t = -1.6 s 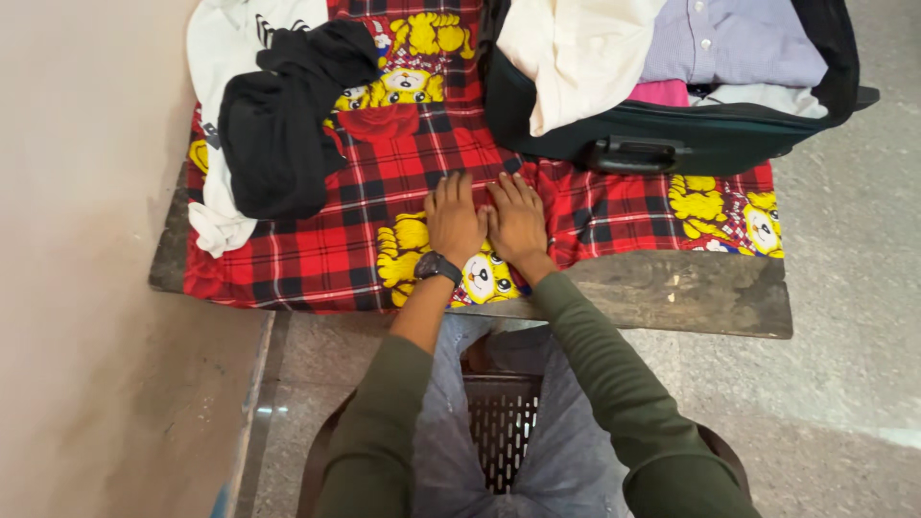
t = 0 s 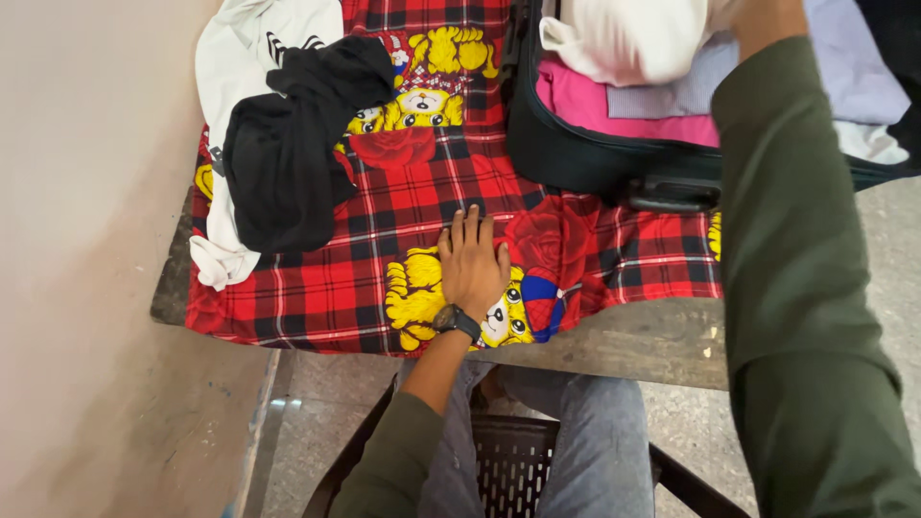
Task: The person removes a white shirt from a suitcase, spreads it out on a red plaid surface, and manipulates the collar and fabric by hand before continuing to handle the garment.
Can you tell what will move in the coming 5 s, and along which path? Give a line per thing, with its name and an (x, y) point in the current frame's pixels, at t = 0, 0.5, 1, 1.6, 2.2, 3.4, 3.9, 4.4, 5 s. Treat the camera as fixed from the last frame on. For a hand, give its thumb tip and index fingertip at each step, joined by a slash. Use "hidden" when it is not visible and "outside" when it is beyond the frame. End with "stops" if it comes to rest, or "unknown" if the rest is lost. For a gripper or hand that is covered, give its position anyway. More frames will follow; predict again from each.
white button-up shirt: hidden (606, 48) (585, 140) (558, 257) (554, 269) (554, 286) (586, 287) (568, 319) (592, 314)
left hand: (504, 246)/(488, 215) (504, 245)/(488, 213) (503, 251)/(486, 220) (475, 258)/(499, 244) (491, 297)/(486, 286) (507, 313)/(500, 291) (457, 288)/(448, 275) (491, 322)/(490, 275) (470, 300)/(448, 257)

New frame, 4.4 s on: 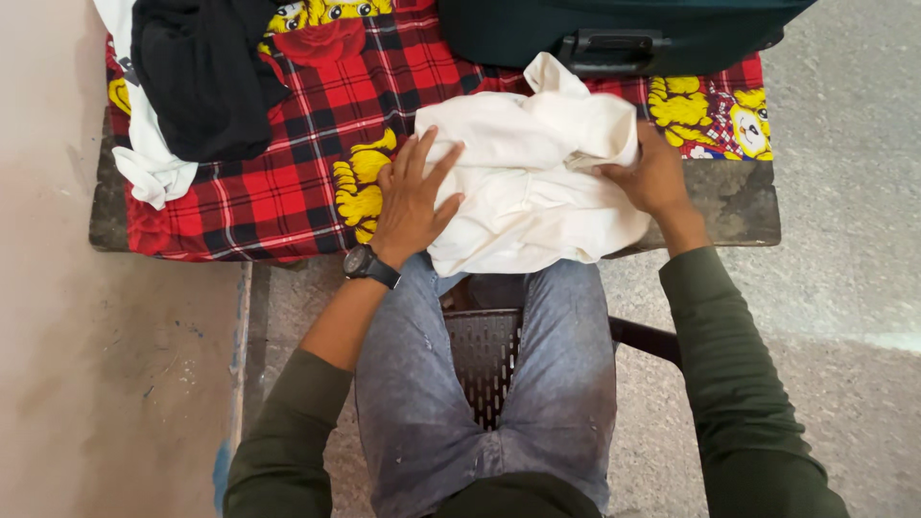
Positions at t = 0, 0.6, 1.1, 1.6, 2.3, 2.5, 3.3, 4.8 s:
white button-up shirt: (530, 177) (551, 169) (539, 170) (546, 168) (530, 176) (526, 176) (529, 173) (484, 188)
left hand: (459, 198)/(452, 147) (436, 177)/(408, 127) (474, 213)/(463, 165) (374, 152)/(364, 138) (384, 170)/(373, 152) (396, 164)/(364, 127) (441, 198)/(418, 165) (352, 165)/(337, 137)
right hand: (602, 168)/(625, 125) (677, 144)/(740, 110) (578, 162)/(599, 128) (605, 148)/(639, 108) (552, 180)/(564, 144) (552, 179)/(566, 140) (551, 180)/(571, 134) (394, 146)/(379, 104)

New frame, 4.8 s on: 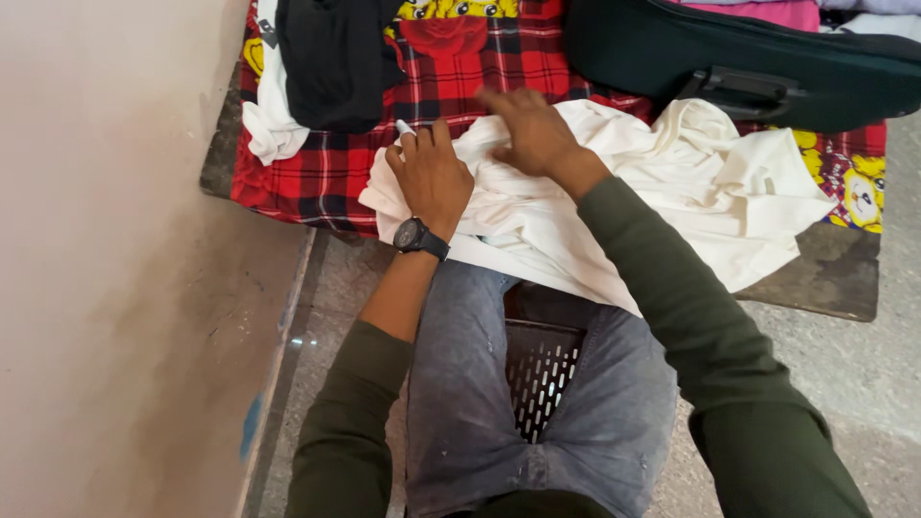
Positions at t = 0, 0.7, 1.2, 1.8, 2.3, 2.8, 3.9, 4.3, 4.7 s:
white button-up shirt: (576, 209) (563, 172) (561, 173) (576, 171) (587, 171) (592, 169) (573, 163) (566, 164) (567, 154)
left hand: (449, 160)/(443, 131) (458, 155)/(438, 119) (450, 159)/(458, 118) (445, 157)/(426, 136) (415, 144)/(401, 135) (547, 204)/(542, 188) (631, 214)/(633, 212) (643, 212)/(638, 210) (642, 210)/(638, 212)
right hand: (494, 150)/(489, 106) (534, 68)/(541, 41) (558, 151)/(564, 145) (601, 109)/(611, 99) (767, 206)/(764, 200) (748, 203)/(764, 187) (647, 222)/(667, 213) (661, 222)/(674, 198) (637, 230)/(659, 236)

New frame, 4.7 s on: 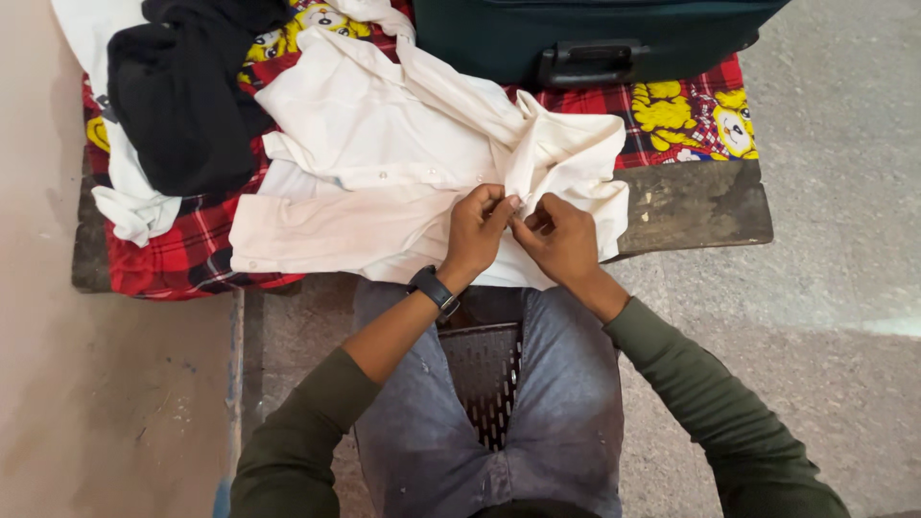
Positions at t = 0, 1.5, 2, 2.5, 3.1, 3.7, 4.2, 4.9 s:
left hand: (516, 200)/(515, 202) (512, 208)/(506, 205) (517, 209)/(508, 207) (516, 203)/(503, 215) (522, 209)/(507, 219) (514, 201)/(504, 208) (512, 201)/(504, 209) (523, 212)/(519, 204)
right hand: (516, 219)/(538, 219) (526, 204)/(524, 200) (527, 202)/(528, 200) (522, 211)/(522, 213) (524, 212)/(531, 205) (533, 198)/(532, 201) (532, 195)/(534, 196) (558, 182)/(549, 171)

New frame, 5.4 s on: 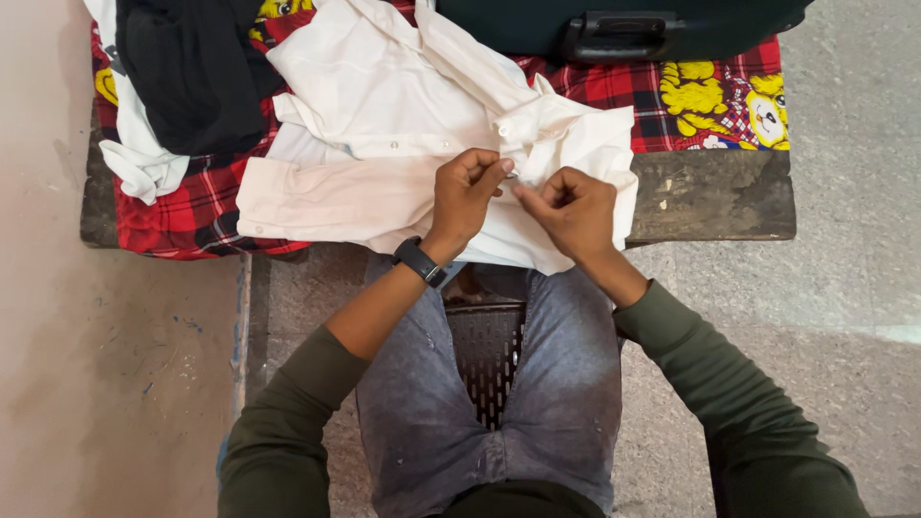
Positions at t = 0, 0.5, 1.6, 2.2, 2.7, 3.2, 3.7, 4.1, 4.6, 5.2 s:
left hand: (509, 162)/(508, 165) (505, 160)/(504, 162) (512, 171)/(503, 172) (511, 176)/(503, 178) (512, 177)/(504, 179) (512, 182)/(506, 184) (490, 151)/(492, 156) (480, 140)/(487, 140) (517, 172)/(502, 175) (514, 184)/(505, 183)
right hand: (524, 187)/(547, 199) (537, 173)/(534, 172) (535, 168)/(531, 169) (531, 177)/(526, 176) (534, 178)/(529, 177) (529, 182)/(529, 177) (544, 175)/(546, 150) (508, 213)/(526, 199) (537, 176)/(532, 178) (521, 183)/(539, 172)

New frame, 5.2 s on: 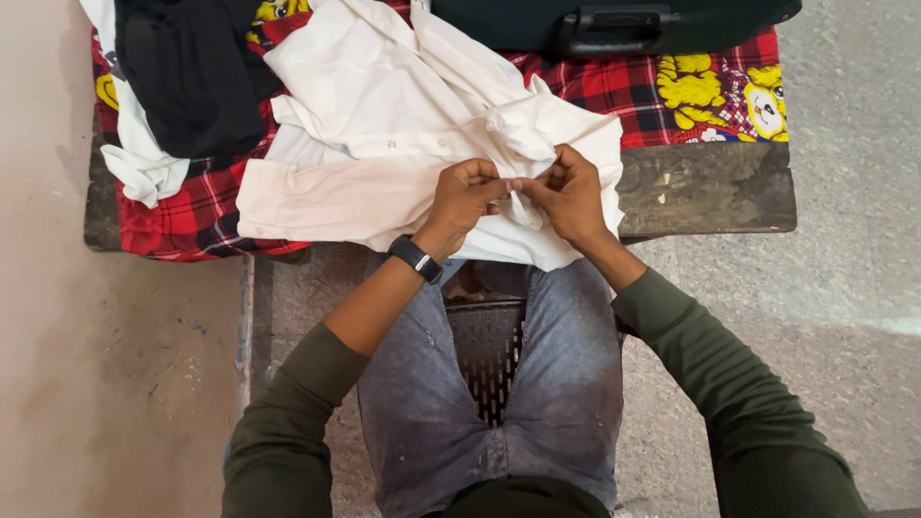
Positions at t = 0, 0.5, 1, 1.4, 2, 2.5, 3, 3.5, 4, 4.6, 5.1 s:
left hand: (510, 181)/(502, 181) (508, 178)/(500, 177) (501, 177)/(493, 175) (499, 161)/(487, 161) (488, 156)/(488, 162) (496, 161)/(496, 170) (497, 164)/(497, 172) (492, 167)/(486, 173) (484, 154)/(481, 165) (449, 146)/(449, 153) (461, 162)/(460, 156)
right hand: (518, 180)/(536, 168) (521, 173)/(537, 162) (528, 170)/(537, 156) (551, 161)/(550, 133) (583, 151)/(607, 121) (511, 175)/(508, 154) (516, 171)/(520, 164) (522, 170)/(524, 164) (528, 166)/(530, 155) (588, 130)/(604, 127) (508, 208)/(494, 186)

